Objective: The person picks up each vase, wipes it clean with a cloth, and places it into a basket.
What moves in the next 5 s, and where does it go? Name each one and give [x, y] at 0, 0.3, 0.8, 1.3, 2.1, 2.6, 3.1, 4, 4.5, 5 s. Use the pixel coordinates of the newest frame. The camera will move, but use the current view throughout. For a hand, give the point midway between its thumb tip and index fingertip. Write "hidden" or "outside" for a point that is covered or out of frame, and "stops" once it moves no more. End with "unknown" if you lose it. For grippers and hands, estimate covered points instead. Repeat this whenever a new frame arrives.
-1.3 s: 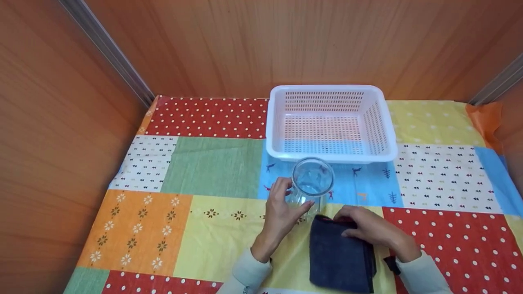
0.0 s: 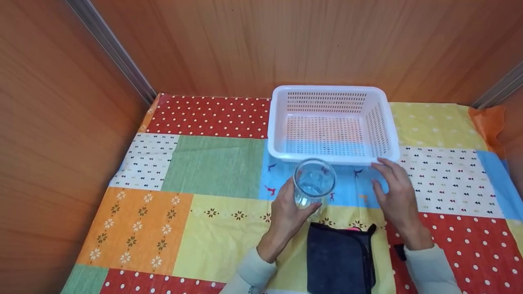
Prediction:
clear glass vase: [312, 189] [312, 188] [312, 188] [312, 187] [302, 178] [290, 158] [296, 128] [313, 116] [315, 123] [312, 129]
left hand: [306, 188] [307, 188] [306, 188] [308, 187] [301, 175] [289, 154] [295, 127] [315, 114] [321, 122] [323, 127]
right hand: [368, 173] [369, 163] [366, 160] stops

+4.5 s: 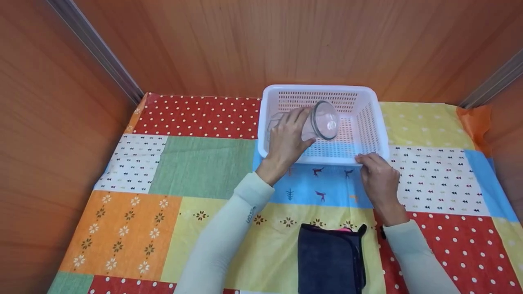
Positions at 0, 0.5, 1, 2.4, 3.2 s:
clear glass vase: [305, 123] [303, 129] [302, 130] [310, 135] [310, 135]
left hand: [311, 123] [313, 128] [314, 128] [320, 135] [318, 129]

